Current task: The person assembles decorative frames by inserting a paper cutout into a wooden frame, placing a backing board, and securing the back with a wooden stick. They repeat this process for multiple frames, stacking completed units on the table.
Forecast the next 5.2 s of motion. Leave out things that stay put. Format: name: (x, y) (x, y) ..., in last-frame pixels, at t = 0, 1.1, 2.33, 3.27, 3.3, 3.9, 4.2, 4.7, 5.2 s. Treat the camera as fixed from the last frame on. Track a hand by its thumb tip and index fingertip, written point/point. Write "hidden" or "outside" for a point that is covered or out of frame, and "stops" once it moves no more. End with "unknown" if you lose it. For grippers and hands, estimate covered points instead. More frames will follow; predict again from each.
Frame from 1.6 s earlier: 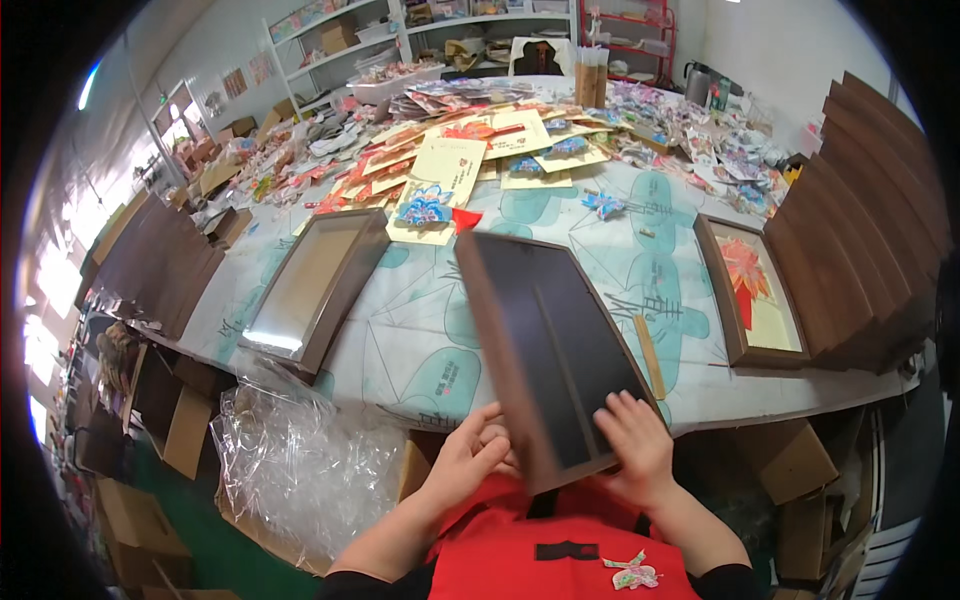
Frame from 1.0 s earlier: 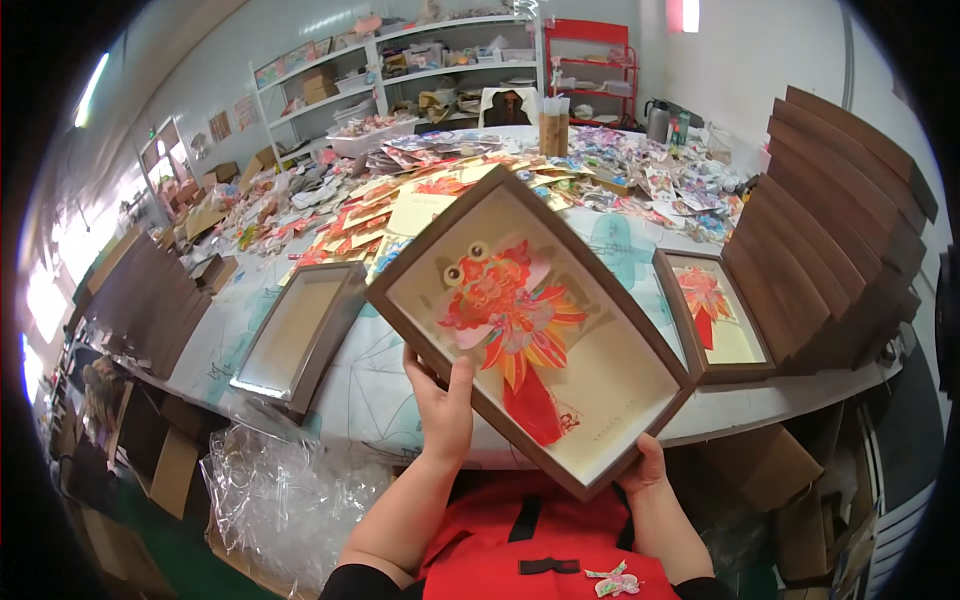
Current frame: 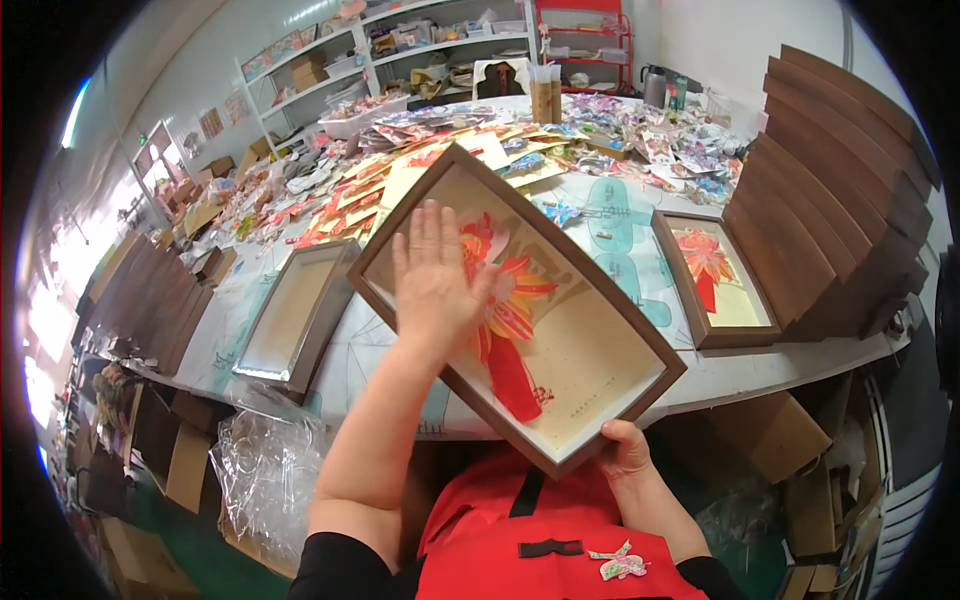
wooden frame with red goldfish cutout: (513, 307) (559, 253) (610, 258) (421, 304) (448, 305) (499, 302) (525, 304) (539, 308) (494, 274)
left hand: (496, 272)/(457, 214) (563, 412)/(565, 353) (474, 384)/(469, 350) (349, 376)/(368, 344) (356, 374)/(375, 343) (433, 363)/(432, 338) (451, 356)/(447, 332) (474, 359)/(461, 324) (414, 368)/(409, 327)
right hand: (605, 427)/(591, 384) (613, 403)/(606, 359) (660, 413)/(656, 371) (536, 390)/(531, 356) (549, 384)/(541, 354) (606, 375)/(589, 346) (613, 382)/(604, 349) (620, 366)/(600, 348) (599, 373)/(591, 330)

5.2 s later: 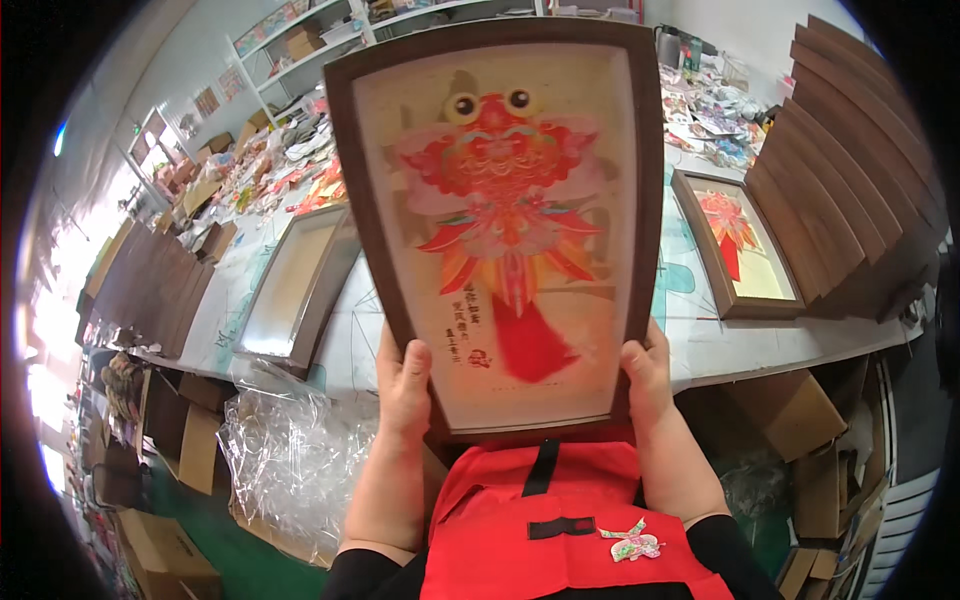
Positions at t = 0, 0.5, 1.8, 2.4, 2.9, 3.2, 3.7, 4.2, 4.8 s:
wooden frame with red goldfish cutout: (507, 232) (544, 232) (744, 236) stops
empty wooden frame with black backing: (295, 285) (295, 285) (295, 285) (274, 287) (278, 271) (260, 239) (465, 312) (518, 323) (527, 309)
long thin metal blade tool: hidden hidden (740, 318) (740, 318) (740, 318) (740, 318) (740, 318) (756, 315) (489, 275)
clear plastic wrap: (293, 285) (293, 285) (293, 285) (260, 289) (267, 270) (260, 234) (470, 310) (518, 323) (527, 309)
left hand: (420, 341)/(414, 294) (446, 296)/(463, 277) (266, 382)/(257, 387) (273, 344)/(257, 355) (297, 348)/(276, 321) (212, 277)/(175, 259) (292, 307)/(299, 295) (394, 296)/(405, 296) (537, 359)/(545, 349)
right hand: (626, 345)/(615, 295) (654, 336)/(602, 306) (793, 279)/(784, 275) (806, 287)/(800, 313) (744, 328)/(742, 352) (695, 334)/(695, 353) (695, 331)/(703, 319) (722, 324)/(726, 324) (550, 406)/(550, 401)

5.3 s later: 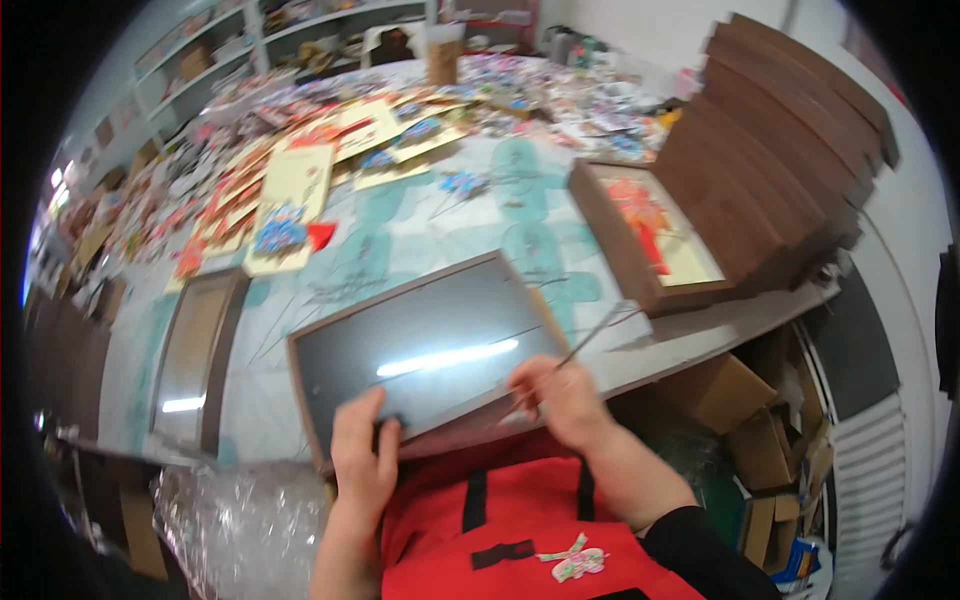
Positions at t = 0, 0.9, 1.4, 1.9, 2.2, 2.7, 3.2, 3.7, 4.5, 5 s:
long thin metal blade tool: (585, 339) (498, 343) (530, 317) (539, 332) (538, 349) (601, 324) (663, 246) (637, 322) stops
clear plastic wrap: (425, 355) (412, 361) (415, 360) (416, 359) (416, 359) (417, 359) (421, 359) (417, 364) (435, 363) (446, 359)
left hand: (387, 422)/(380, 395) (345, 413)/(319, 375) (342, 413)/(317, 375) (342, 413)/(318, 376) (343, 413)/(319, 376) (343, 413)/(319, 376) (349, 415)/(337, 385) (426, 432)/(425, 411) (473, 410)/(471, 372) (482, 414)/(475, 367)
right hand: (531, 370)/(509, 389) (406, 414)/(414, 415) (422, 403)/(429, 406) (424, 405)/(430, 415) (412, 419)/(418, 418) (477, 391)/(483, 391) (579, 316)/(581, 334) (547, 341)/(541, 326) (490, 400)/(480, 370) (525, 337)/(530, 321)

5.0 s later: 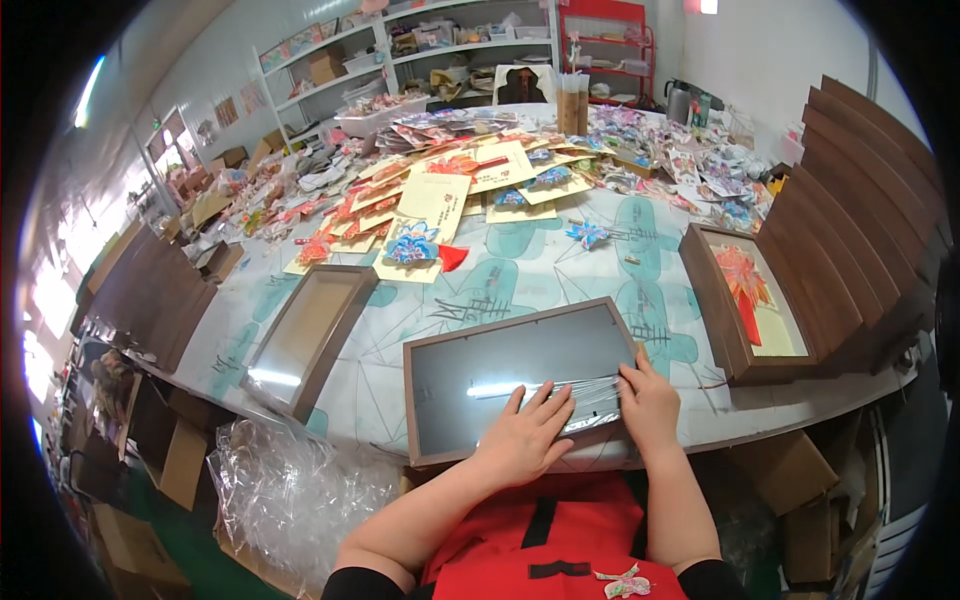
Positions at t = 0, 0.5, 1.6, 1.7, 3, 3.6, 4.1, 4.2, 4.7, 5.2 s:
empty wooden frame with black backing: (521, 378) (514, 377) (515, 382) (511, 385) (500, 412) (481, 364) (637, 264) (639, 264) (570, 266) (632, 276)
clear plastic wrap: (547, 390) (547, 391) (329, 417) (328, 422) (390, 478) (356, 402) (582, 266) (555, 270) (508, 250) (513, 398)
left hand: (568, 444)/(572, 401) (558, 350)/(568, 337) (247, 433)/(249, 438) (243, 443)/(246, 447) (439, 519)/(441, 514) (438, 461)/(436, 436) (532, 347)/(559, 307) (521, 355)/(546, 326) (499, 218)/(456, 172) (473, 374)/(474, 342)
right hand: (621, 383)/(628, 370) (627, 374)/(635, 358) (619, 381)/(633, 363) (619, 380)/(633, 361) (531, 452)/(533, 416) (531, 459)/(540, 376) (633, 360)/(655, 312) (638, 352)/(658, 315) (610, 382)/(633, 333) (658, 379)/(692, 325)

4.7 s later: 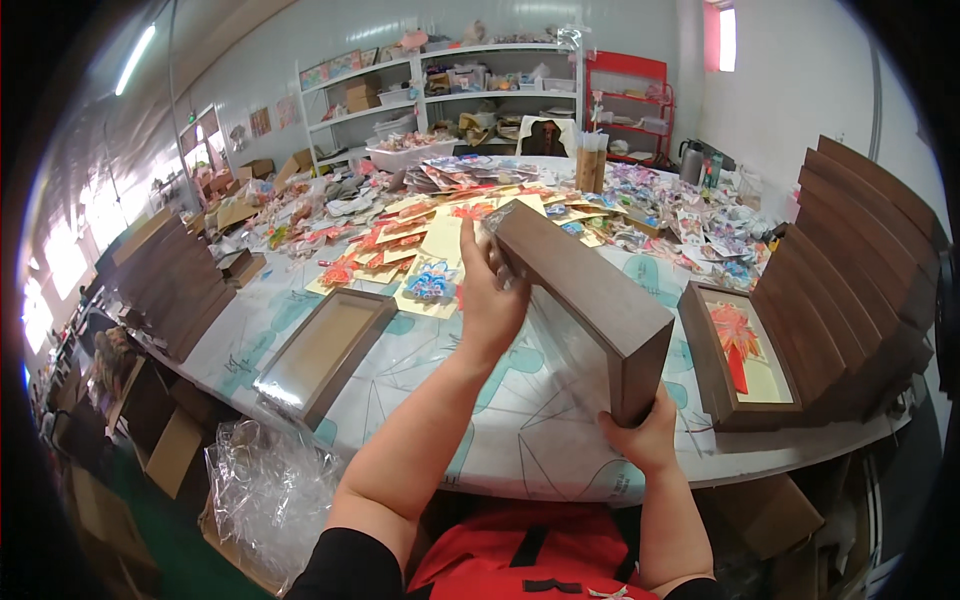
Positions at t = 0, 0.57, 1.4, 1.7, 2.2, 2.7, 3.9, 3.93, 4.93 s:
empty wooden frame with black backing: (578, 312) (631, 324) (519, 392) (514, 401) (519, 398) (514, 399) (510, 398) (511, 397) (492, 406)
clear plastic wrap: (528, 292) (519, 421) (264, 436) (286, 418) stops
flat wooden stick: (640, 409) (640, 409) (640, 409) (640, 409) (646, 415) (638, 381) (489, 445) (489, 445) (563, 439)
left hand: (523, 265)/(490, 221) (483, 401)/(486, 373) (260, 468)/(234, 446) (392, 457)/(385, 432) (423, 444)/(434, 427) (447, 437)/(455, 418) (470, 462)/(462, 444) (470, 462)/(462, 446) (540, 465)/(538, 437)
right hand: (604, 415)/(628, 373) (647, 413)/(680, 369) (533, 440)/(520, 420) (509, 451)/(500, 441) (654, 420)/(663, 416) (647, 396)/(640, 393) (501, 450)/(516, 448) (501, 451)/(516, 449) (569, 441)/(585, 439)

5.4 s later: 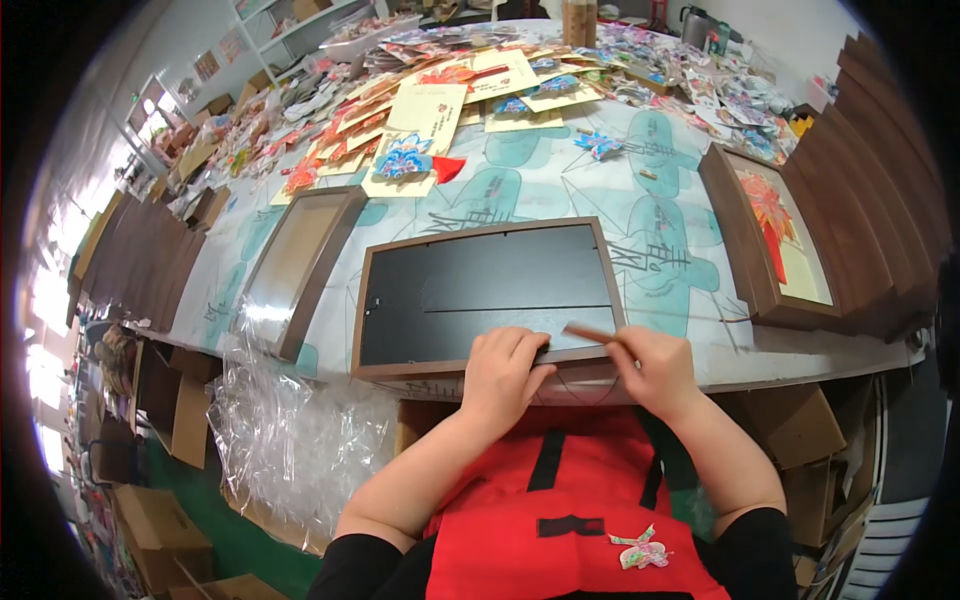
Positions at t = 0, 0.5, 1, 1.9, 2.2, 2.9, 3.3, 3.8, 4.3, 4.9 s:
empty wooden frame with black backing: (487, 295) (503, 298) (480, 304) (440, 295) (442, 297) (462, 299) (527, 307) (527, 307) (512, 315) (537, 303)
flat wooden stick: (600, 337) (650, 331) (655, 319) (530, 343) (537, 350) (610, 320) (548, 251) (458, 246) (442, 238) (533, 241)
left hand: (549, 366)/(542, 348) (513, 357)/(489, 361) (435, 346)/(450, 333) (524, 380)/(510, 351) (527, 380)/(514, 361) (415, 352)/(385, 321) (417, 290)/(389, 260) (417, 267)/(420, 251) stops
right hand: (614, 347)/(622, 345) (650, 343)/(644, 349) (663, 329)/(664, 322) (541, 341)/(567, 331) (559, 352)/(576, 341) (613, 337)/(611, 325) (569, 270)/(558, 234) (483, 261)/(469, 242) (468, 242)/(474, 246) (557, 267)/(553, 241)

